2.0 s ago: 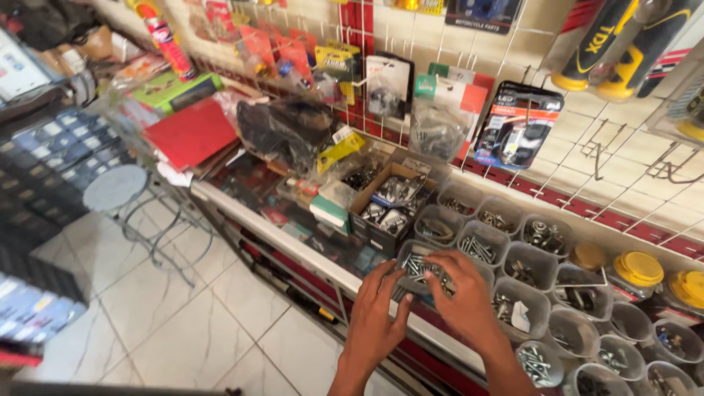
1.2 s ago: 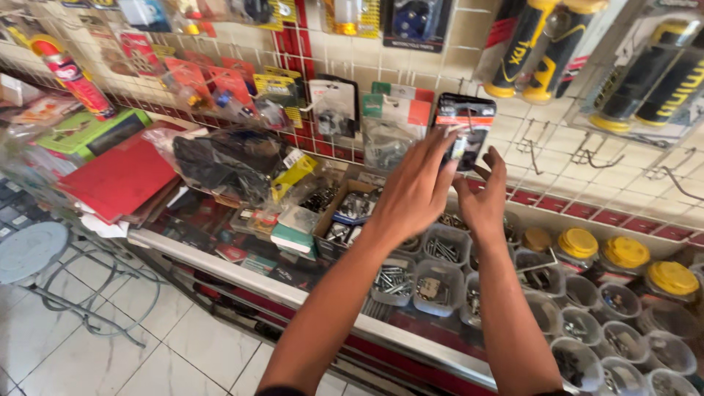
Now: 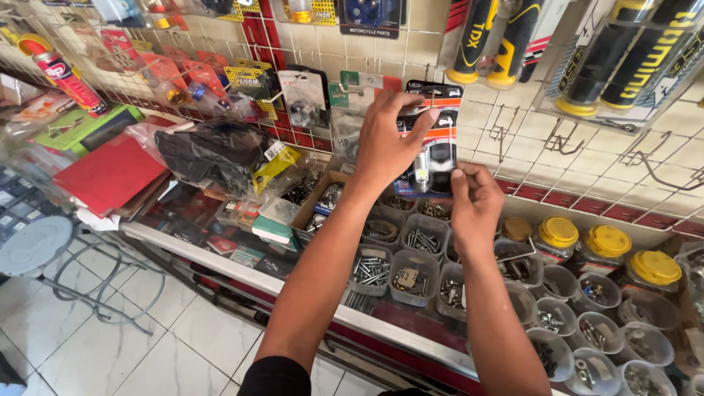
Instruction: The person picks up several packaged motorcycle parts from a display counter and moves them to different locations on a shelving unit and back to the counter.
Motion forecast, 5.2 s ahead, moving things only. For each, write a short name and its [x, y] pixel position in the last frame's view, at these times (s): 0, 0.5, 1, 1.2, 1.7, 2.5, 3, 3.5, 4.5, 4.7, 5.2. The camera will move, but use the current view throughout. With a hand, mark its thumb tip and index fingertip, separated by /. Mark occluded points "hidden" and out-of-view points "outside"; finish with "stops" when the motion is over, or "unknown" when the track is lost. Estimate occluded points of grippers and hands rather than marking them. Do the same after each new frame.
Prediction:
black and orange Osram LED bulb pack: [428, 152] [410, 187] [293, 322] [273, 366] outside hidden hidden hidden hidden hidden hidden
left hand: [435, 112]/[420, 99] [410, 141]/[396, 110] [291, 326]/[303, 322] [286, 377]/[289, 368] outside outside unknown
right hand: [458, 169]/[450, 166] [439, 199]/[432, 196] [330, 320]/[326, 304] [312, 357]/[307, 337] outside outside unknown

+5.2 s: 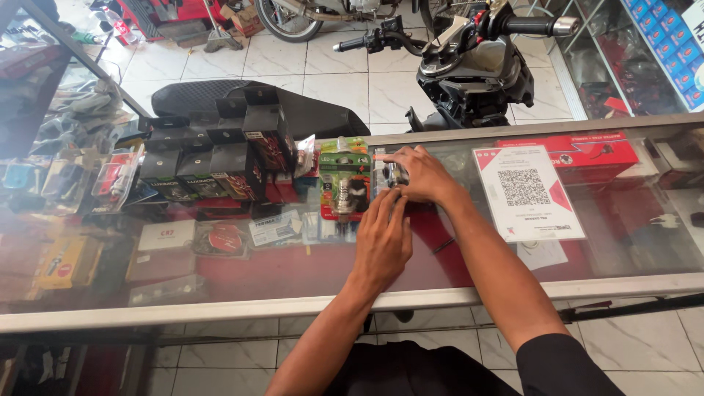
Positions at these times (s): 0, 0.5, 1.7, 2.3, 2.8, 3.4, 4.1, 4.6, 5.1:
left hand: [406, 221]/[402, 196] [408, 226]/[410, 204] [344, 125]/[346, 127] [345, 135]/[344, 134] [348, 131]/[345, 131] [349, 122]/[343, 132] [352, 125]/[344, 133] stops
right hand: [396, 192]/[379, 157] [392, 187]/[379, 154] [374, 175]/[379, 175] [367, 183]/[372, 186] stops

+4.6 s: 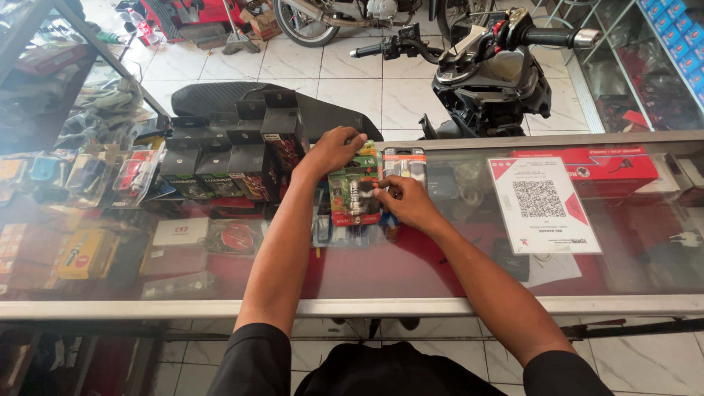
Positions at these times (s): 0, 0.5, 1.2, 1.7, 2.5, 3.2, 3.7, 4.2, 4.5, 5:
black and orange Osram LED bulb pack: [404, 172] [404, 172] [404, 172] [402, 174] [408, 186] stops
left hand: [364, 135]/[358, 139] [361, 137]/[357, 137] [346, 144]/[343, 132] [341, 210]/[336, 190] [367, 313]/[369, 289] [429, 380]/[441, 360] outside outside outside outside
right hand: [375, 192]/[378, 193] [377, 190]/[380, 192] [386, 178]/[389, 179] [398, 171]/[400, 166] [396, 307]/[400, 286] [459, 387]/[471, 367] outside outside outside outside

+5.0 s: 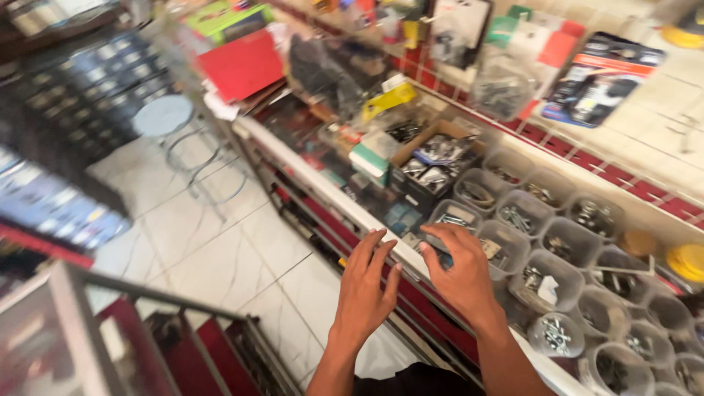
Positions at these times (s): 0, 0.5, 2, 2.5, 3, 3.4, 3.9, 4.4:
black and orange Osram LED bulb pack: [600, 82] [600, 82] outside [700, 83] [408, 220] [316, 319] outside outside
left hand: [398, 267]/[393, 242] [472, 219]/[475, 190] outside [634, 55]/[622, 32] [371, 224]/[378, 232] [311, 318]/[321, 308] outside outside
right hand: [424, 245]/[426, 228] [535, 192]/[547, 177] [670, 112]/[670, 109] [645, 134]/[643, 129] [418, 241]/[415, 236] [348, 305]/[344, 298] outside outside

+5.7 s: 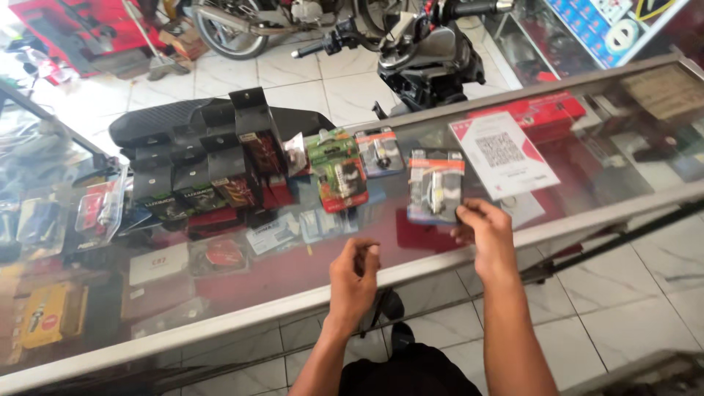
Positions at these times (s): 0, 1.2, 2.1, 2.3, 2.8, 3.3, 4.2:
black and orange Osram LED bulb pack: [436, 188] [386, 145] [389, 143] [395, 140] stops
left hand: [375, 246]/[375, 244] [340, 121]/[332, 120] [345, 128]/[336, 122] [344, 127]/[335, 123] [345, 124]/[335, 120] stops
right hand: [460, 207]/[458, 202] [409, 145]/[410, 151] [402, 141]/[407, 134] [373, 160]/[377, 151] [364, 172]/[365, 173] stops

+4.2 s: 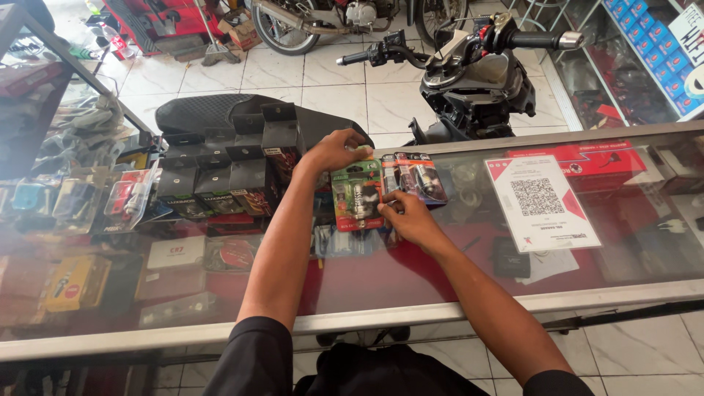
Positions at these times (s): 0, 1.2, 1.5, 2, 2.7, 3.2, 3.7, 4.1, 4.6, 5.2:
green and red bulb pack: [357, 197] [375, 196] [386, 187] [380, 190] [361, 232] [351, 248] stops
left hand: [371, 152]/[360, 141] [369, 148]/[358, 140] [354, 153]/[353, 139] [363, 154]/[351, 145] [355, 163]/[349, 155] [349, 155]/[345, 145] [343, 154]/[341, 143] [340, 155]/[339, 143] [350, 154]/[342, 146] [341, 164]/[333, 163]
right hand: [379, 206]/[380, 205] [398, 199]/[400, 208] [409, 192]/[411, 201] [402, 197]/[404, 205] [384, 210]/[382, 204] [374, 208]/[377, 174] [361, 215]/[357, 172] [358, 205]/[359, 159] [367, 198]/[378, 191] [350, 225]/[374, 219]

